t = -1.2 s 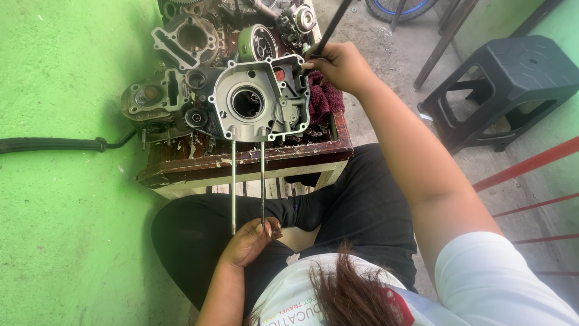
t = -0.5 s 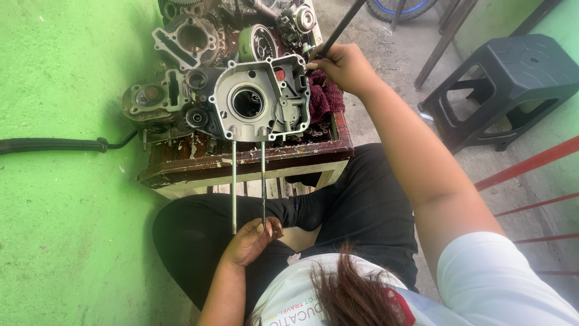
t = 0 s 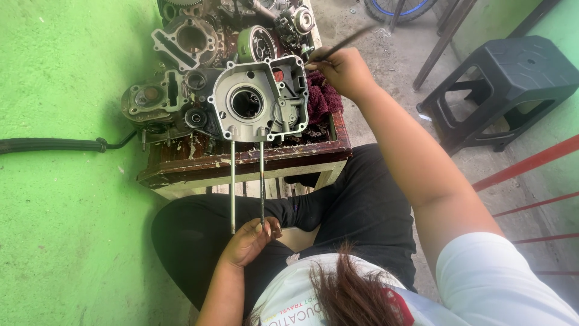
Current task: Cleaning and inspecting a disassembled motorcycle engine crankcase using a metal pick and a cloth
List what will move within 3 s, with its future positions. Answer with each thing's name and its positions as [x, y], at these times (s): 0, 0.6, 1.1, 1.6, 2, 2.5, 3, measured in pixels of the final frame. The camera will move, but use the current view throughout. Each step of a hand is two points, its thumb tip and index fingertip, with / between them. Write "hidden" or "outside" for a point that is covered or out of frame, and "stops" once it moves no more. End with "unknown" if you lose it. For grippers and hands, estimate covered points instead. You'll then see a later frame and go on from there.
long thin black pick tool: [339, 45] [343, 103] [348, 105] [360, 105] [373, 88] [340, 131] [339, 135]
silver crankcase half with two long studs: [260, 100] [257, 100] [258, 106] [251, 110] [252, 114] [252, 109] [249, 111]
left hand: [260, 227]/[266, 234] [258, 227]/[265, 228] [258, 206]/[266, 216] [241, 209]/[248, 223] [241, 213]/[250, 227] [240, 208]/[248, 220] [239, 209]/[246, 223]
right hand: [312, 69]/[309, 66] [309, 85]/[310, 78] [313, 87]/[314, 84] [321, 83]/[324, 86] [327, 73]/[323, 72] [313, 87]/[315, 80] [309, 88]/[311, 100]

